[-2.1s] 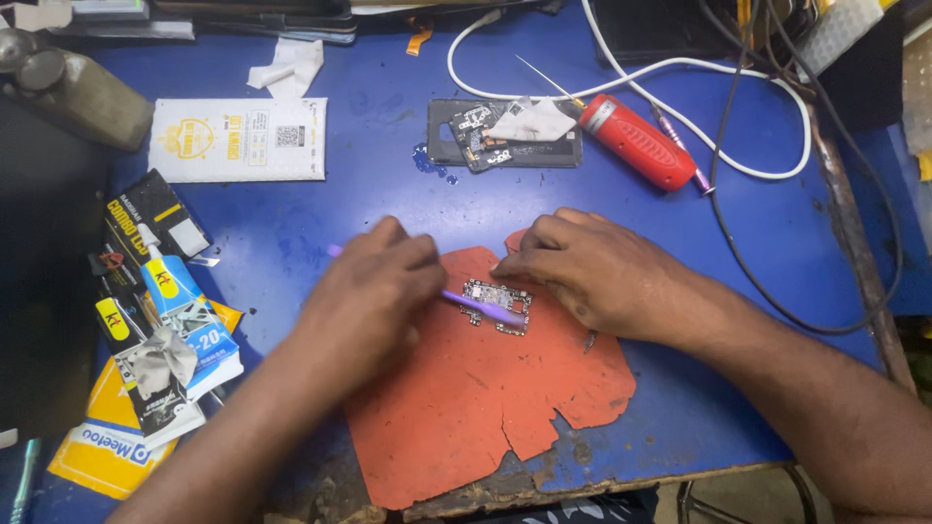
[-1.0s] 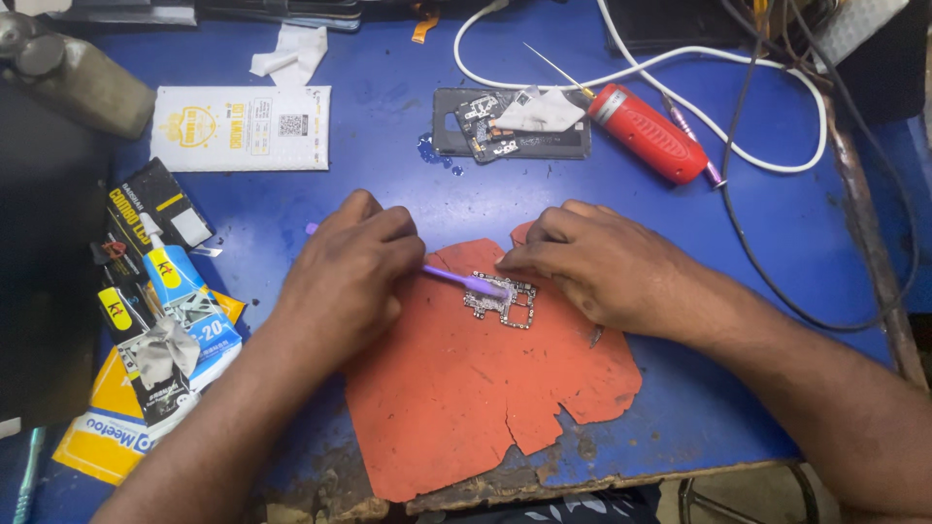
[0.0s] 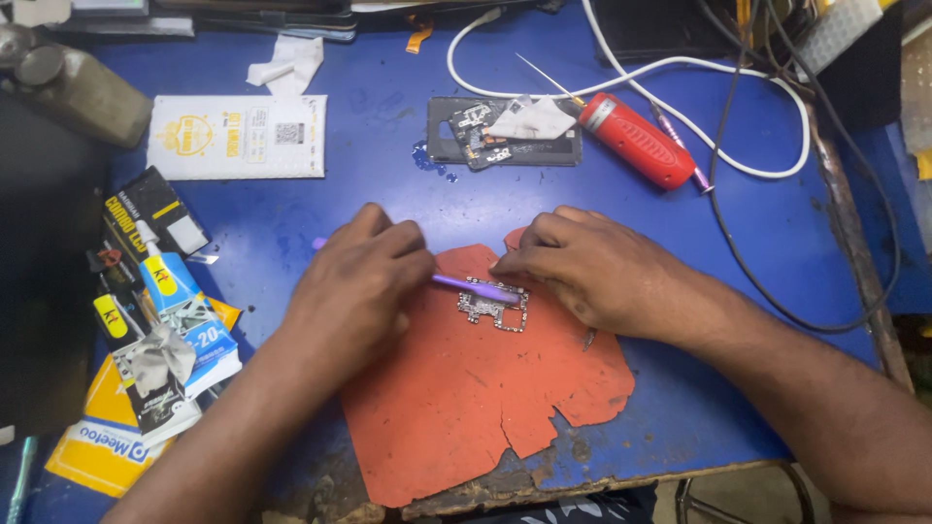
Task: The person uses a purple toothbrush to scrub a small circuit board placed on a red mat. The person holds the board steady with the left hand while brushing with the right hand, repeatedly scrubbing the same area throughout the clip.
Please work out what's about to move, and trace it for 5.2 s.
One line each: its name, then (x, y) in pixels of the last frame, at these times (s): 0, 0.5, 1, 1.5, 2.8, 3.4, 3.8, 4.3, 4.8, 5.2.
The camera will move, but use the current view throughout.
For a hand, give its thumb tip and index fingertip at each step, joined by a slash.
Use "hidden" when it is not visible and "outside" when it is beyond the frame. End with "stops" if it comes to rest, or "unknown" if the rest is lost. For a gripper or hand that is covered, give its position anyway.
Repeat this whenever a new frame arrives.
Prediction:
purple toothbrush: (435, 278) (437, 274) (464, 275) (457, 272) (458, 294) (582, 196) (591, 194) (610, 199) (569, 262) (543, 294)
small circuit board: (492, 304) (490, 305) (494, 304) (492, 302) hidden (496, 301) (506, 306) (503, 343) (497, 324) (495, 323)
left hand: (396, 298)/(420, 279) (403, 288)/(420, 275) (443, 284)/(448, 278) (429, 289)/(442, 274) (489, 305)/(489, 292) (511, 346)/(464, 267) (521, 338)/(497, 272) (464, 359)/(522, 328) (463, 348)/(500, 279) (458, 345)/(489, 292)
right hand: (528, 278)/(496, 270) (522, 280)/(494, 272) (532, 275)/(498, 270) (537, 274)/(497, 268) (515, 331)/(502, 306) (604, 209)/(598, 184) (600, 202)/(605, 185) (611, 206)/(610, 204) (584, 260)/(593, 230) (553, 293)/(573, 263)

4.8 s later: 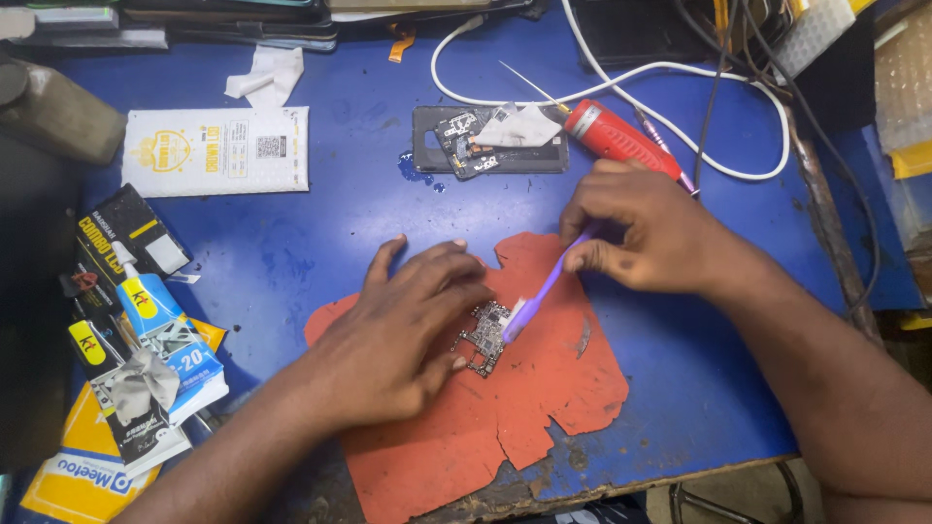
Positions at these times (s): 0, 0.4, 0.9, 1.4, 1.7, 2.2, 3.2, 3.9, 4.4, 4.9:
purple toothbrush: (556, 272) (531, 304) (544, 272) (518, 308) (518, 308) (535, 280) (532, 302) (560, 271) (548, 302) (562, 277)
left hand: (453, 361)/(488, 291) (448, 358)/(477, 304) (442, 356)/(480, 313) (442, 359)/(485, 313) (439, 359)/(482, 310) (439, 360)/(482, 307) (442, 358)/(483, 312) (434, 359)/(482, 313) stops
right hand: (571, 270)/(580, 240) (542, 303)/(560, 272) (539, 272)/(549, 252) (531, 303)/(536, 277) (542, 300)/(535, 285) (566, 277)/(560, 277) (570, 291)/(564, 287) (573, 276)/(572, 269) (591, 288)/(582, 286) (577, 280)/(569, 274)

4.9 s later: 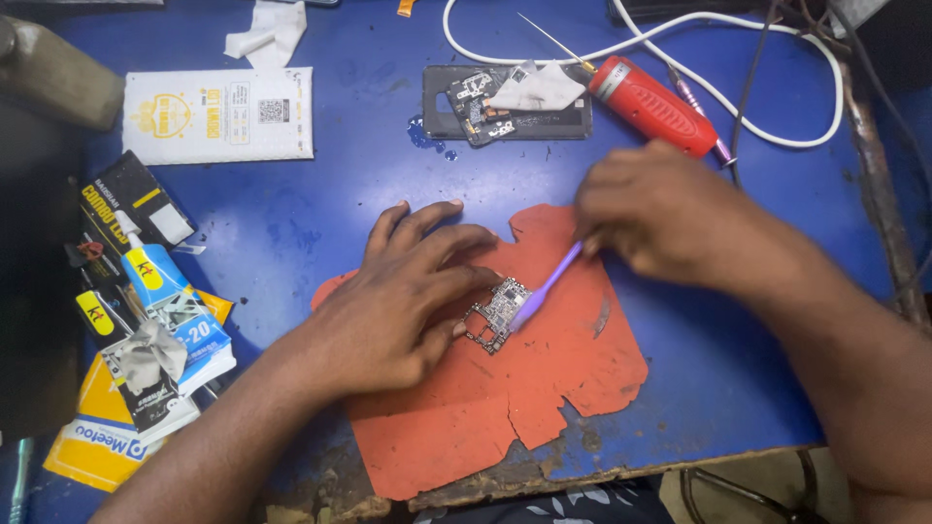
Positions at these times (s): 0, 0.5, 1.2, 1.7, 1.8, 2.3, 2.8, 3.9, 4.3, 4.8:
purple toothbrush: (577, 249) (550, 266) (549, 258) (552, 251) (548, 257) (555, 255) (577, 238) (555, 269) (549, 271) (564, 245)
right hand: (592, 252)/(584, 245) (587, 251)/(577, 248) (592, 257)/(575, 254) (593, 241)/(578, 243) (594, 251)/(576, 251) (595, 249)/(577, 249) (588, 243)/(583, 236) (606, 264)/(587, 257) (602, 265)/(581, 263) (595, 233)/(583, 238)

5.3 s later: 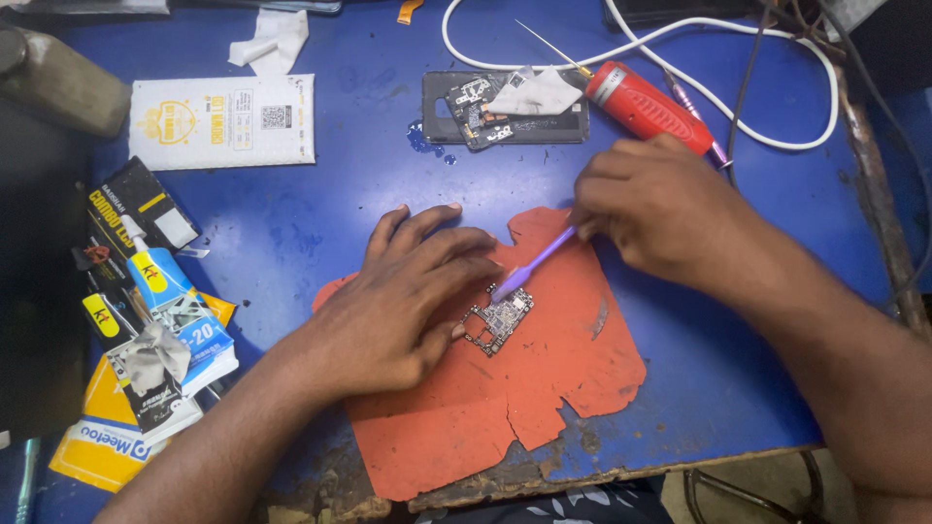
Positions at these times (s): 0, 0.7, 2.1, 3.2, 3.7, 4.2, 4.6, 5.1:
purple toothbrush: (569, 231) (564, 235) (556, 268) (587, 233) (548, 268) (575, 233) (547, 264) (574, 227)
left hand: (440, 333)/(494, 269) (436, 331)/(486, 282) stops
right hand: (584, 237)/(577, 232) (587, 234)/(580, 234) (605, 258)/(586, 259) (586, 239)/(582, 229) (589, 253)/(580, 251) (583, 235)/(578, 231) (596, 254)/(574, 248) (589, 229)/(584, 228)

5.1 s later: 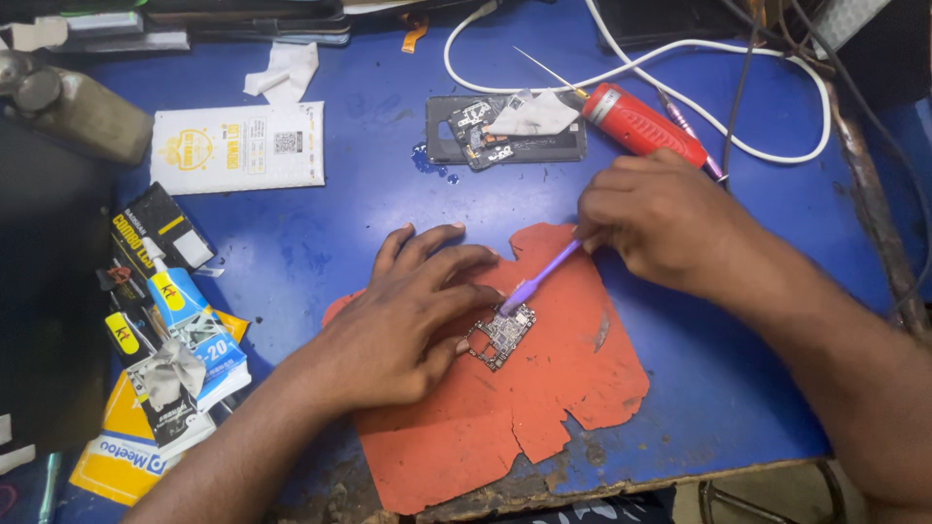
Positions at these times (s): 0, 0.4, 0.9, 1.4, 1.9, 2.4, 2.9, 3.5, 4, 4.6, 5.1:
purple toothbrush: (574, 245) (556, 265) (567, 258) (550, 281) (572, 248) (544, 284) (558, 264) (573, 254) (555, 286) (553, 295) (579, 259)
right hand: (588, 247)/(583, 246) (589, 254)/(575, 261) (579, 260)/(577, 261) (600, 268)/(586, 268) (579, 251)/(576, 249) (591, 275)/(573, 275) (582, 261)/(577, 259) (581, 256)/(579, 252) (601, 288)/(583, 282) (601, 289)/(586, 285) (586, 259)/(577, 254)

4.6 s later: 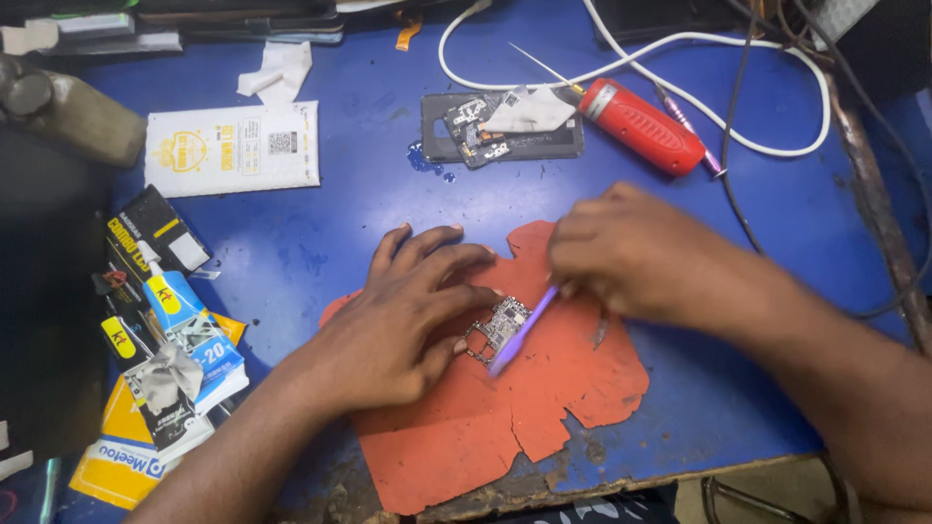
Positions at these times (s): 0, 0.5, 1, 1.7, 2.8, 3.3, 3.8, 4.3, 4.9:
purple toothbrush: (552, 291) (578, 254) (547, 288) (563, 252) (548, 275) (577, 247) (550, 293) (569, 268) (574, 262)
right hand: (601, 285)/(585, 281) (585, 255)/(576, 250) (593, 284)/(578, 279) (577, 259)/(573, 255) (600, 264)/(579, 267) (586, 252)/(581, 243) (602, 275)/(586, 278) (594, 266)/(583, 272) (591, 264)/(582, 264)

